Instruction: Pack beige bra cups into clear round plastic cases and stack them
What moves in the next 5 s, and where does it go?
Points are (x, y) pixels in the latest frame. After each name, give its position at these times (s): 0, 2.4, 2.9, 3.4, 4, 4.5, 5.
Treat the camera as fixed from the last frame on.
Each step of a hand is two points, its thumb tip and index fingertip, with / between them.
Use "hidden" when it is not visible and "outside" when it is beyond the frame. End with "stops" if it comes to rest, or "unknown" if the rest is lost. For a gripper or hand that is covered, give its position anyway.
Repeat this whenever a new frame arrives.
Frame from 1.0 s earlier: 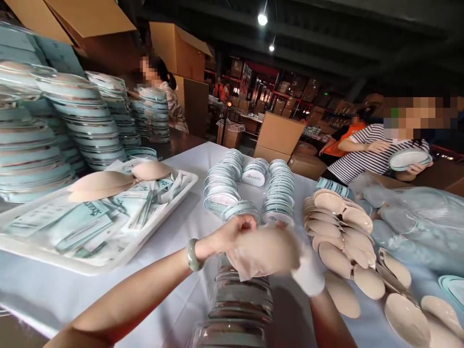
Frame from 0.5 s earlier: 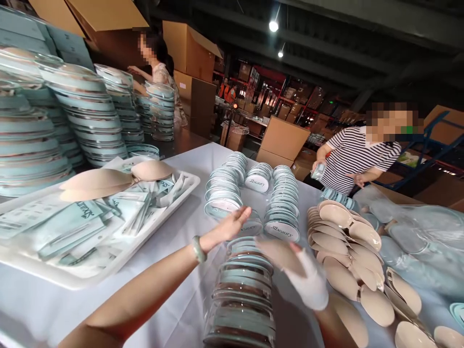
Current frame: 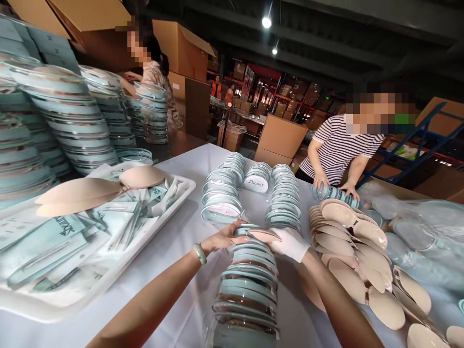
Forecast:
stack of clear cases with bra cups: (246, 293) (249, 328) (253, 330) (246, 344) (243, 343) outside outside
left hand: (251, 237)/(251, 226) (269, 269)/(268, 260) (262, 274)/(266, 262) (262, 263)/(261, 247) (262, 264)/(261, 266) unknown

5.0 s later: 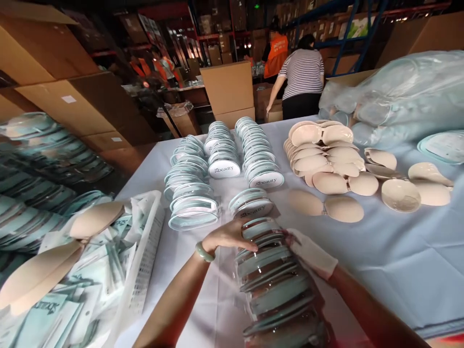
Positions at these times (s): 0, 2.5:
stack of clear cases with bra cups: (274, 280) (283, 310)
left hand: (259, 252)/(270, 226) (275, 347)/(273, 297)
right hand: (282, 236)/(277, 233) (298, 289)/(287, 288)

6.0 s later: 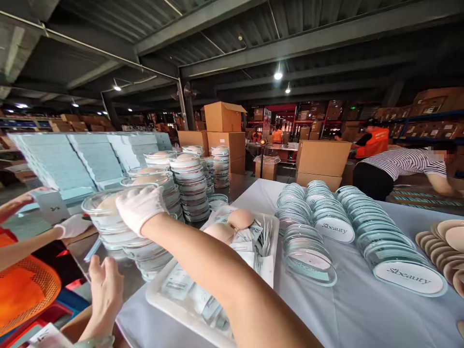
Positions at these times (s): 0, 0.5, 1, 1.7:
stack of empty clear cases: (302, 242) (303, 243) (303, 245) outside

